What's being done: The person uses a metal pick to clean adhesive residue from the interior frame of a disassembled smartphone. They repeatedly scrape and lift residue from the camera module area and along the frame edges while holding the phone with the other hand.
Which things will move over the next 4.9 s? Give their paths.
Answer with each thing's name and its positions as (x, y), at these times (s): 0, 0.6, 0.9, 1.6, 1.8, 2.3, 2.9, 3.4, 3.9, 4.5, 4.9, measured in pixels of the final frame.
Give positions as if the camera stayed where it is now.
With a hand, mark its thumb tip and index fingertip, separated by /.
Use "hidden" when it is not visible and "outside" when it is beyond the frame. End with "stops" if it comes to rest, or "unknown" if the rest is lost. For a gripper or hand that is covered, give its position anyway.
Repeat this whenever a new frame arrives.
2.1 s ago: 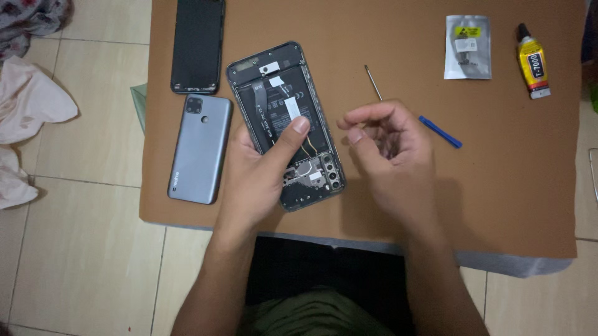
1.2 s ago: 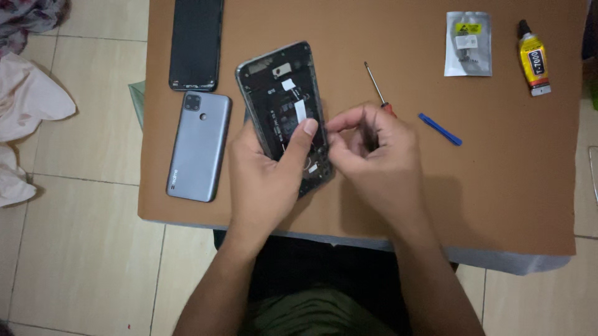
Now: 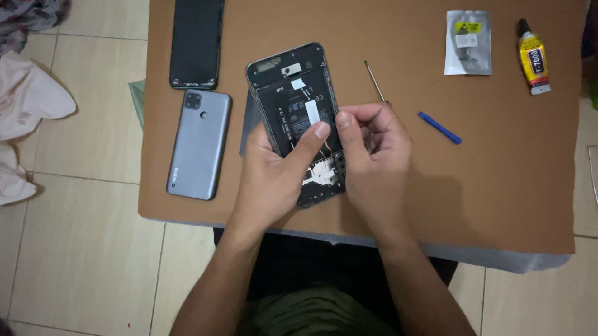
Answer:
disassembled smartphone with exposed battery: (298, 125) (302, 127) (293, 126) (291, 124) (300, 124) (322, 116) (330, 107) (316, 125) (316, 146) (282, 132) (295, 127)
metal tweezers: hidden hidden hidden hidden hidden (392, 150) (392, 147) (406, 137) (421, 126) (397, 135) (382, 140)
left hand: (322, 128)/(324, 122) (326, 129)/(328, 120) (314, 126)/(316, 114) (312, 124)/(316, 112) (324, 130)/(325, 119) (282, 120)/(300, 59) (295, 128)/(296, 92) (284, 100)/(351, 107) (216, 90)/(334, 121) (286, 110)/(289, 91) (312, 107)/(302, 88)
right hand: (343, 116)/(343, 117) (345, 114)/(345, 115) (337, 133)/(333, 110) (337, 143)/(333, 113) (347, 120)/(346, 114) (361, 139)/(361, 129) (363, 134)/(363, 126) (327, 152)/(317, 146) (383, 107)/(380, 96) (346, 142)/(336, 136) (340, 130)/(339, 132)

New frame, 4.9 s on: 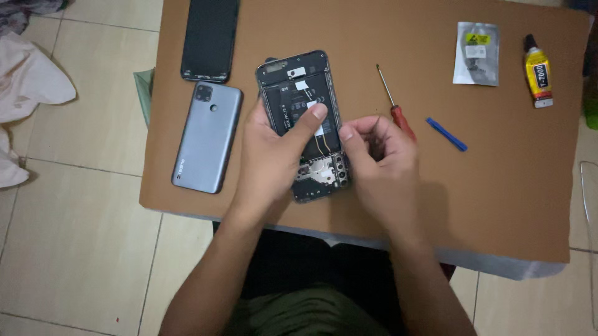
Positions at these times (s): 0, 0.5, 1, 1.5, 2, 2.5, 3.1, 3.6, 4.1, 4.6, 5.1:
disassembled smartphone with exposed battery: (304, 126) (300, 129) (314, 135) (315, 137) (299, 125) (295, 124) (296, 126) (296, 127) (296, 126) (289, 122) (298, 132)
metal tweezers: (385, 142) (367, 148) hidden hidden hidden (352, 158) (346, 153) (345, 154) (345, 152) stops
left hand: (321, 107)/(312, 89) (316, 111)/(305, 96) (330, 114)/(322, 98) (334, 116)/(325, 99) (317, 102)/(303, 89) (311, 103)/(299, 89) (312, 104)/(303, 91) (310, 108)/(299, 92) (311, 108)/(300, 94) (308, 102)/(298, 89) (315, 110)/(304, 97)
right hand: (346, 131)/(344, 133) (337, 138)/(333, 134) (347, 126)/(346, 133) (353, 120)/(352, 141) (364, 146)/(359, 140) (343, 148)/(344, 152) (336, 146)/(341, 147) (335, 147)/(339, 147) (336, 147)/(340, 146) (331, 141)/(336, 142) (336, 137)/(342, 140)

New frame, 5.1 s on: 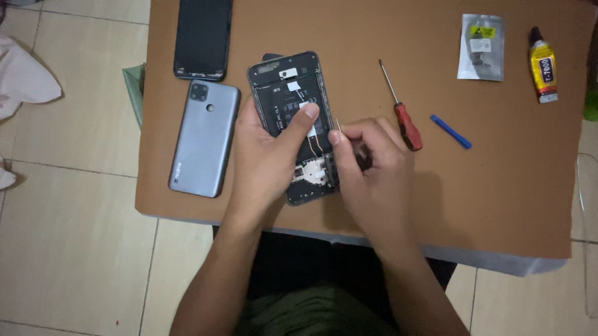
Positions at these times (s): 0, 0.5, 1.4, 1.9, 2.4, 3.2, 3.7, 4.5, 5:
disassembled smartphone with exposed battery: (294, 129) (298, 126) (304, 135) (302, 137) (308, 139) (307, 133) (310, 134) (305, 134) (311, 137)
metal tweezers: (346, 146) (371, 148) (363, 140) (364, 141) (368, 138) (377, 140) (372, 139) stops
left hand: (312, 105)/(300, 91) (310, 103)/(300, 87) (316, 118)/(308, 107) (314, 113)/(305, 100) (321, 115)/(312, 100) (324, 111)/(313, 94) (325, 112)/(316, 98) (321, 112)/(311, 98) (326, 118)/(320, 106)
right hand: (334, 133)/(340, 137) (341, 135)/(338, 131) (337, 128)/(336, 131) (336, 141)/(332, 129) (340, 139)/(336, 125) (348, 132)/(340, 115) (346, 122)/(342, 116) (340, 130)/(335, 116) (345, 120)/(343, 120)

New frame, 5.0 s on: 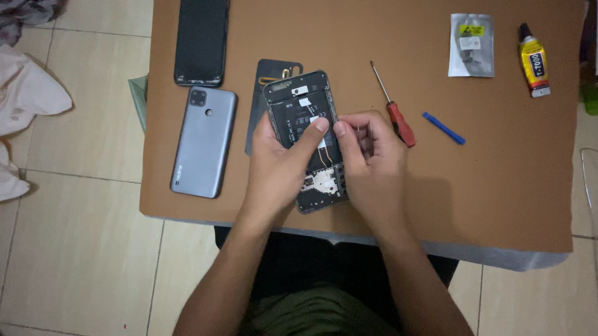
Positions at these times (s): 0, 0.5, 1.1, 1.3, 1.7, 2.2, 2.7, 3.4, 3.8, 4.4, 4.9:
metal tweezers: (365, 146) (369, 152) (381, 148) (376, 148) (373, 151) (371, 156) (370, 151) (368, 145) (377, 144) (382, 145) (375, 141)
left hand: (321, 123)/(315, 112) (318, 117)/(308, 102) (320, 120)/(310, 104) (321, 120)/(309, 103) (318, 118)/(308, 102) (317, 117)/(307, 101) (320, 120)/(309, 104) (321, 119)/(313, 101) (318, 119)/(307, 103) (316, 121)/(306, 104) (325, 126)/(313, 108)
right hand: (341, 125)/(339, 124) (340, 139)/(334, 120) (357, 126)/(350, 127) (342, 134)/(344, 137) (341, 145)/(338, 138) (341, 139)/(340, 134) (341, 147)/(348, 138) (350, 137)/(348, 149) (360, 135)/(360, 147) (350, 139)/(351, 128) (345, 125)/(354, 123)

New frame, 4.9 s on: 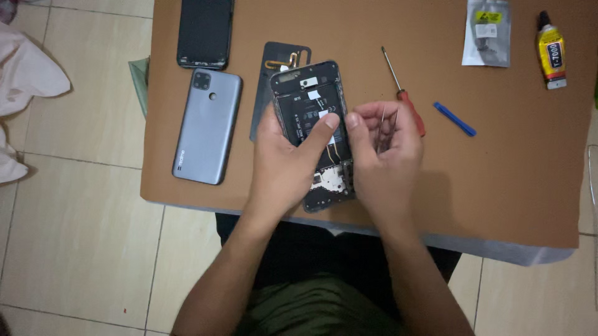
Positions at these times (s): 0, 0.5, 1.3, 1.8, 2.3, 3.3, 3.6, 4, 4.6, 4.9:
disassembled smartphone with exposed battery: (315, 136) (308, 131) (307, 132) (310, 133) (310, 133) (296, 95) (298, 90) (281, 90) (287, 98) (286, 102)
metal tweezers: (385, 133) (375, 133) (367, 125) (361, 126) (366, 118) hidden hidden (362, 118) (344, 109) (343, 107)
left hand: (332, 117)/(320, 98) (325, 113)/(315, 95) (327, 113)/(312, 90) (327, 117)/(315, 95) (327, 117)/(315, 99) (312, 108)/(325, 89) (317, 103)/(323, 77) (302, 79)/(286, 52) (310, 88)/(291, 62) (311, 94)/(296, 71)
right hand: (353, 116)/(362, 114) (344, 123)/(344, 107) (353, 119)/(362, 120) (346, 117)/(357, 119) (358, 109)/(366, 110) (376, 114)/(361, 91) (400, 112)/(392, 72) (351, 119)/(350, 109) (331, 109)/(343, 103) (331, 107)/(343, 101)

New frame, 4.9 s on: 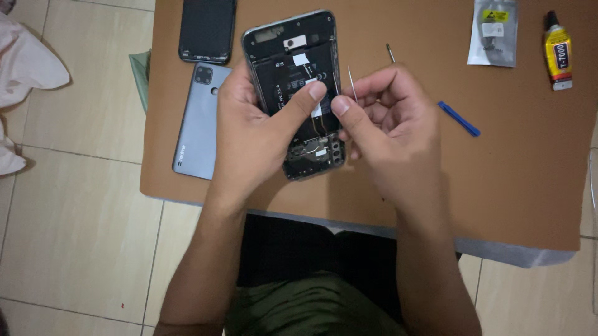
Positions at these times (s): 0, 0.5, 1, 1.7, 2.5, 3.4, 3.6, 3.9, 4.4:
disassembled smartphone with exposed battery: (294, 95) (296, 97) (286, 98) (314, 119) (327, 128) (322, 147) (327, 147) (325, 151) (332, 151)
metal tweezers: (352, 102) (357, 107) (388, 117) (391, 111) (393, 99) (389, 117) (393, 112) (393, 113) (398, 108)
left hand: (320, 87)/(306, 64) (321, 90)/(309, 68) (308, 87)/(296, 60) (332, 100)/(317, 79) (350, 115)/(338, 88) (330, 101)/(338, 104) (336, 100)/(345, 98) (336, 101)/(343, 104) (343, 103)/(350, 111)
right hand: (340, 102)/(353, 96) (349, 109)/(364, 101) (374, 117)/(375, 83) (357, 99)/(357, 96) (366, 71)/(365, 100) (359, 111)/(351, 97) (364, 92)/(356, 94) (365, 94)/(357, 94) (371, 84)/(366, 106)

